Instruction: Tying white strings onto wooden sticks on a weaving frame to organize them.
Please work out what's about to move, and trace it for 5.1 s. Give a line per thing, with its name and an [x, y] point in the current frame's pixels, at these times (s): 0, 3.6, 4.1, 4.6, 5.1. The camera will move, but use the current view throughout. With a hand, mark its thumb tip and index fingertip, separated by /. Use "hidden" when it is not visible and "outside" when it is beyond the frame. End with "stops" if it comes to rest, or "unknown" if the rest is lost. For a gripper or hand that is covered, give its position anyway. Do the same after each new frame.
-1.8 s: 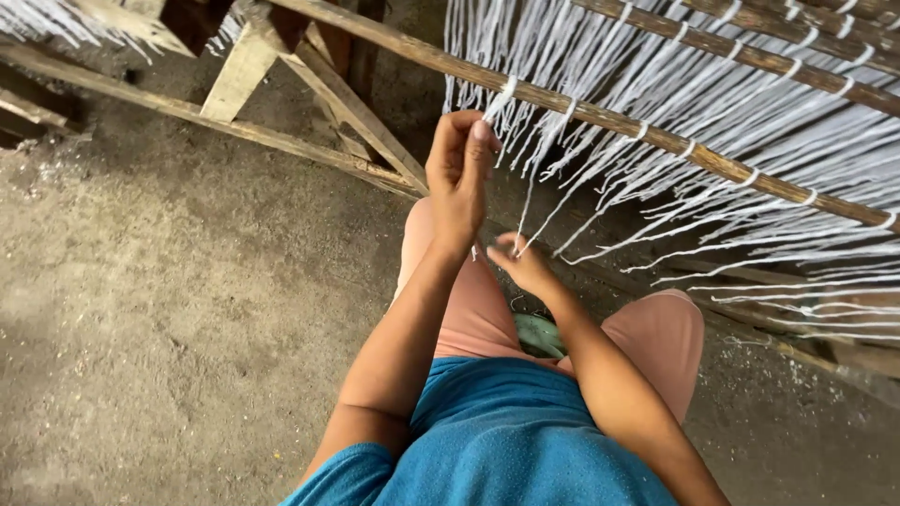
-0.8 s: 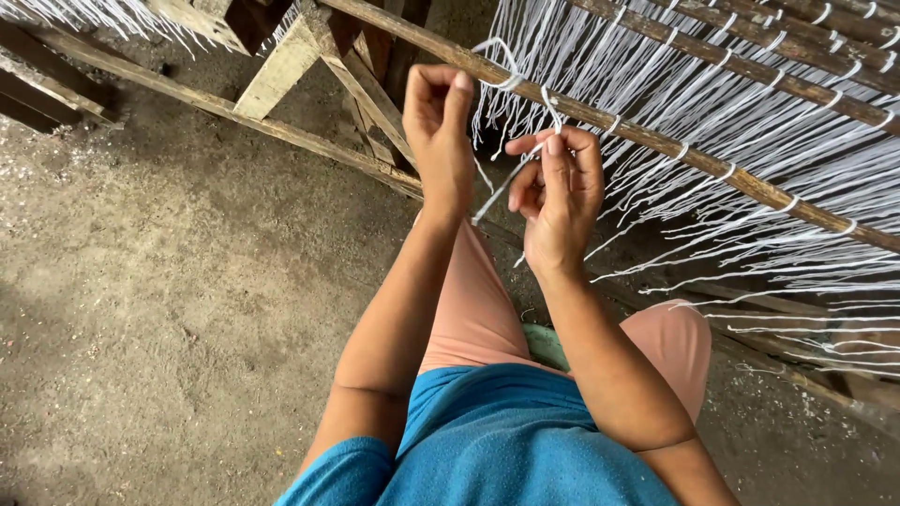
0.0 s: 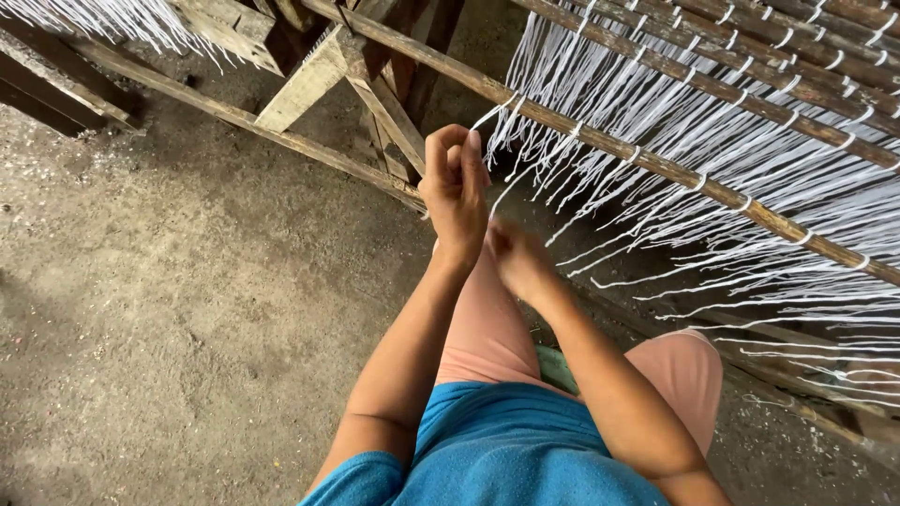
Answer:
bundle of white strings: hidden hidden hidden [704, 209] [679, 217]
long thin wooden stick: hidden hidden hidden [687, 142] [715, 194]
left hand: [474, 142]/[474, 138] outside outside [734, 188]/[738, 191] [673, 235]/[675, 244]

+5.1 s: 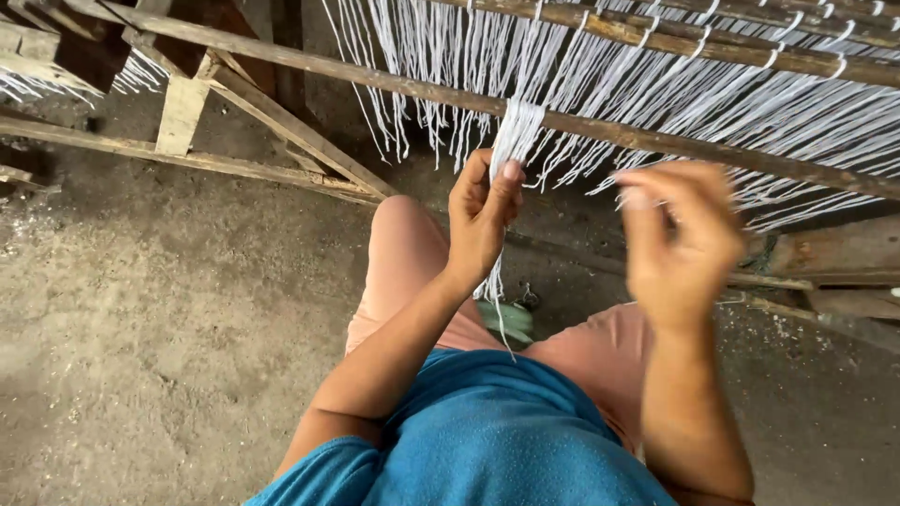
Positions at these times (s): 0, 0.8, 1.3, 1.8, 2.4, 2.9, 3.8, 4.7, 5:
bundle of white strings: [512, 148] [513, 153] [507, 147] [500, 142] [481, 143] [485, 142] [482, 140] [499, 142] [498, 138]
white string: hidden [544, 157] [573, 164] [596, 162] [896, 273] outside outside hidden hidden
white string: hidden hidden hidden [546, 155] [844, 226] outside outside hidden hidden
white string: hidden hidden hidden hidden hidden hidden hidden [534, 136] [562, 150]
left hand: [510, 167]/[519, 175] [517, 170]/[520, 174] [510, 167]/[517, 167] [501, 149]/[510, 151] [493, 151]/[493, 154] [495, 154]/[494, 150] [490, 157]/[488, 166] [506, 149]/[509, 148] [510, 150]/[512, 150]
right hand: [632, 182]/[619, 175] [556, 147]/[552, 150] [524, 148]/[525, 141] [550, 132]/[539, 135] outside/[848, 208] outside outside [534, 140]/[530, 131] [520, 134]/[521, 137]

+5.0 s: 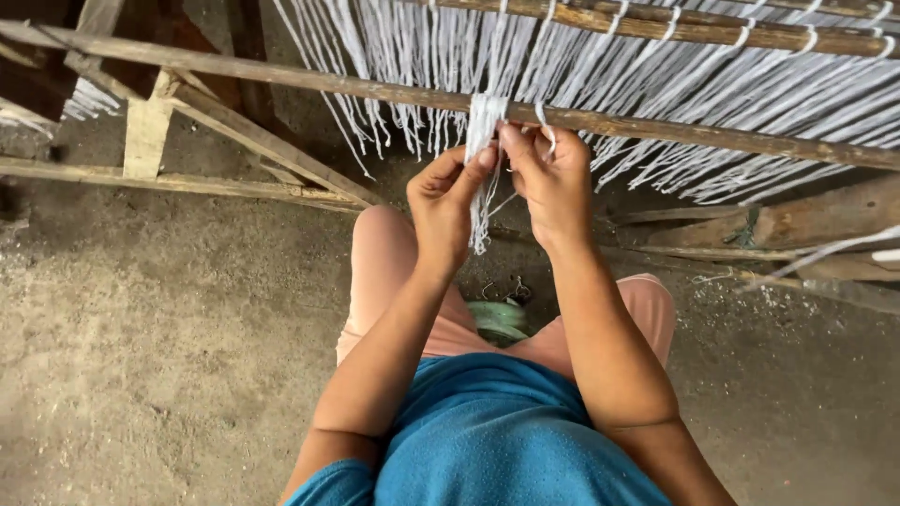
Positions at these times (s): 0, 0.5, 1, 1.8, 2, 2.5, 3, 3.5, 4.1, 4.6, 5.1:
white string: [550, 143] [811, 245] [877, 225] outside outside outside stops
white string: hidden [730, 204] [768, 187] [802, 204] [812, 208] [837, 220] [810, 202] [757, 230] [723, 237] [685, 235] [695, 227]
left hand: [495, 147]/[497, 146] [480, 153]/[481, 150] [482, 160]/[482, 153] [481, 154]/[493, 146] [475, 152]/[480, 144] [611, 228]/[628, 222] [782, 200]/[797, 195] [725, 230]/[713, 247] [709, 246]/[683, 261] [652, 252]/[655, 255] [652, 246]/[646, 258]
right hand: [503, 128]/[505, 131] [841, 175]/[824, 166] outside [504, 227]/[498, 226] [507, 235]/[502, 238] [865, 234]/[893, 216] [825, 230]/[807, 220] [735, 239]/[732, 238] [671, 255]/[670, 248] [655, 275]/[651, 279] [662, 274]/[637, 278]

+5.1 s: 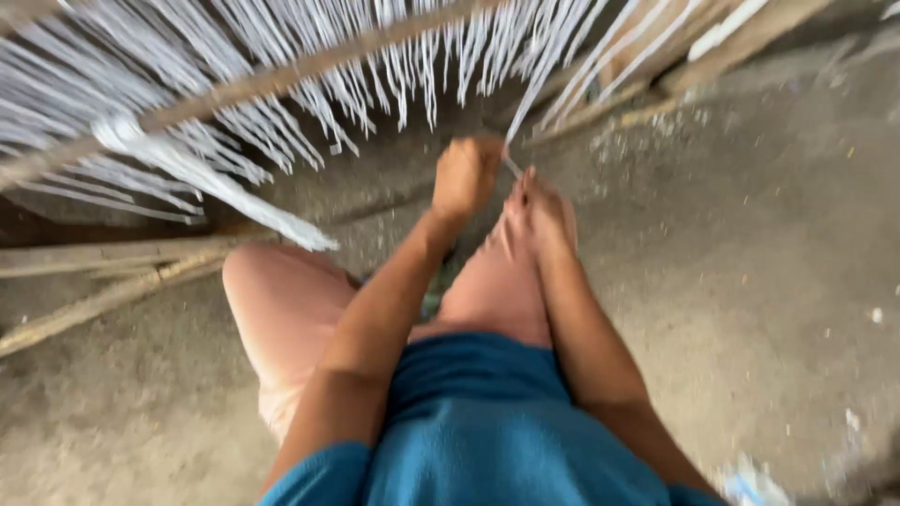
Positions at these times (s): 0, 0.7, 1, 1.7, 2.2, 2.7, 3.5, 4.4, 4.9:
bundle of white strings: [190, 169] [190, 169] [190, 169] [190, 169] [173, 171] [162, 178] [160, 175] [167, 165] [169, 161]
white string: [520, 115] [557, 90] [546, 92] [561, 63] hidden hidden hidden hidden hidden
white string: hidden hidden hidden hidden hidden hidden hidden [238, 149] [301, 170]
left hand: [495, 153]/[497, 167] [521, 174]/[517, 180] [520, 171]/[498, 172] [426, 241]/[424, 224] [209, 180]/[200, 160] [178, 186]/[195, 178] [192, 190]/[211, 192] [197, 184]/[221, 178] [192, 176]/[220, 172]
right hand: [530, 171]/[514, 185] [509, 189]/[510, 208] [563, 108]/[551, 80] [610, 62]/[636, 33] [255, 158]/[235, 149] [211, 146]/[209, 144] [218, 131]/[212, 132] [235, 177]/[228, 178] [308, 222]/[303, 230]

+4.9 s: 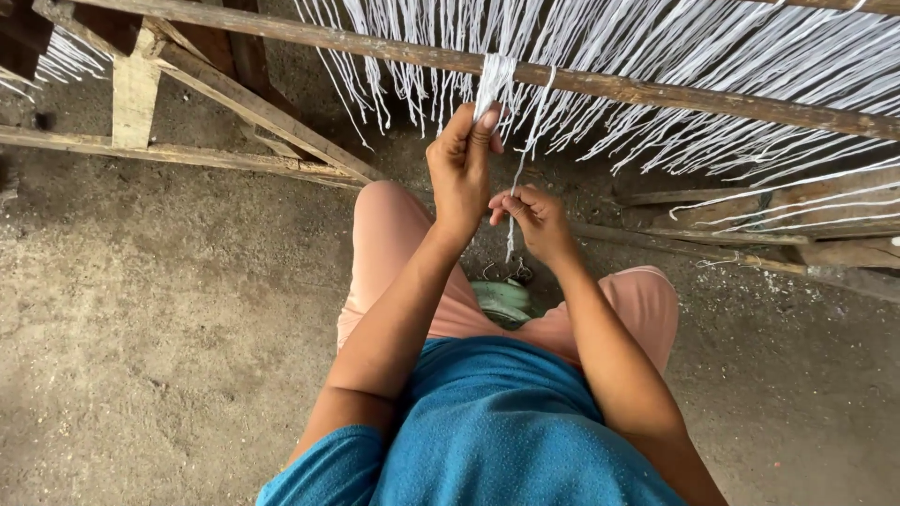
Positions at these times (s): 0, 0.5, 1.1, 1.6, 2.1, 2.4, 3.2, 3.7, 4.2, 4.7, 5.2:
bundle of white strings: [491, 96] [479, 88] [443, 99] [457, 100] [470, 94] [459, 92] [451, 97] [449, 96] [453, 98] [463, 89] [446, 83]
white string: [526, 152] [566, 112] [786, 199] [726, 183] hidden hidden hidden hidden hidden hidden hidden
white string: hidden [526, 113] [776, 160] [693, 175] hidden hidden hidden hidden hidden hidden hidden
white string: hidden hidden hidden hidden hidden [509, 119] [608, 193] [661, 206] [659, 165] hidden hidden
white string: hidden hidden hidden hidden hidden hidden [586, 171] [630, 166] [625, 158] hidden hidden
left hand: [487, 114]/[506, 123] [476, 110]/[481, 104] [459, 110]/[460, 125] [457, 106]/[467, 107] [463, 114]/[471, 112] [453, 101]/[461, 104] [463, 105]/[464, 105] [458, 110]/[460, 109] [464, 109]/[465, 101] [451, 105]/[466, 101] [425, 91]/[441, 88]
right hand: [503, 196]/[491, 199] [542, 93]/[535, 89] [851, 146]/[778, 159] [612, 200]/[602, 207] [479, 110]/[480, 97] [538, 94]/[539, 83] [598, 137]/[599, 109] [723, 120]/[680, 138] [578, 176]/[566, 184] [475, 176]/[471, 184] [528, 102]/[526, 102]

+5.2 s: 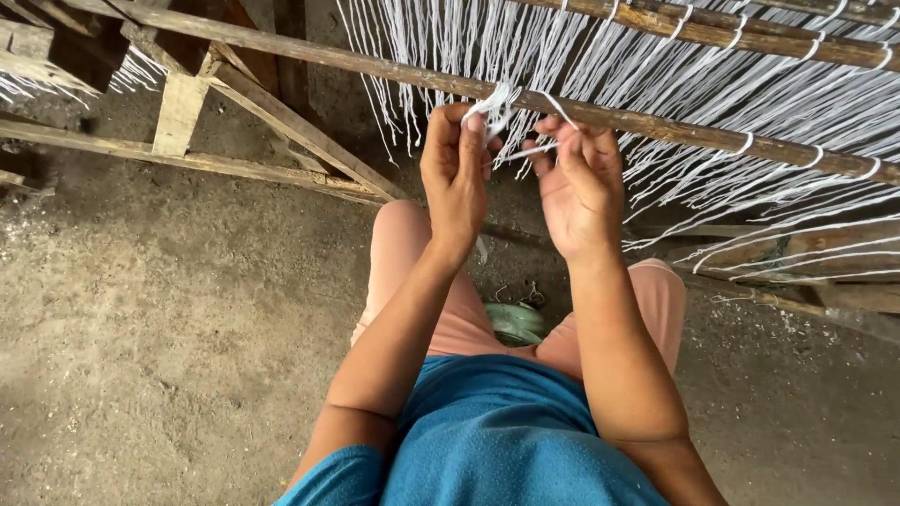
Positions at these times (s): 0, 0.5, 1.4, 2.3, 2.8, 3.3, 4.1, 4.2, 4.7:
bundle of white strings: [489, 112] [489, 125] [488, 121] [485, 122] [485, 123] [434, 123] [385, 113] [380, 109] [404, 108]
white string: [565, 135] [541, 137] [600, 174] [605, 188] hidden hidden hidden hidden hidden
white string: hidden hidden [564, 160] [574, 176] hidden hidden hidden hidden hidden
white string: hidden hidden hidden hidden hidden [488, 144] [481, 118] [474, 138] [494, 161]
white string: hidden hidden hidden hidden hidden hidden hidden [415, 111] [465, 144]
left hand: [471, 119]/[486, 117] [476, 149]/[488, 145] [480, 138]/[489, 139] [473, 142]/[479, 140] [466, 144]/[472, 145] [436, 146]/[435, 140] [391, 123]/[412, 128] [383, 124]/[396, 132] [396, 139]/[417, 146]
right hand: [568, 134]/[565, 134] [519, 142]/[532, 137] [612, 132]/[583, 148] [502, 232]/[512, 238] [488, 132]/[492, 131] [498, 135]/[499, 125] [507, 109]/[496, 109] [518, 115]/[505, 113] [505, 107]/[471, 122]

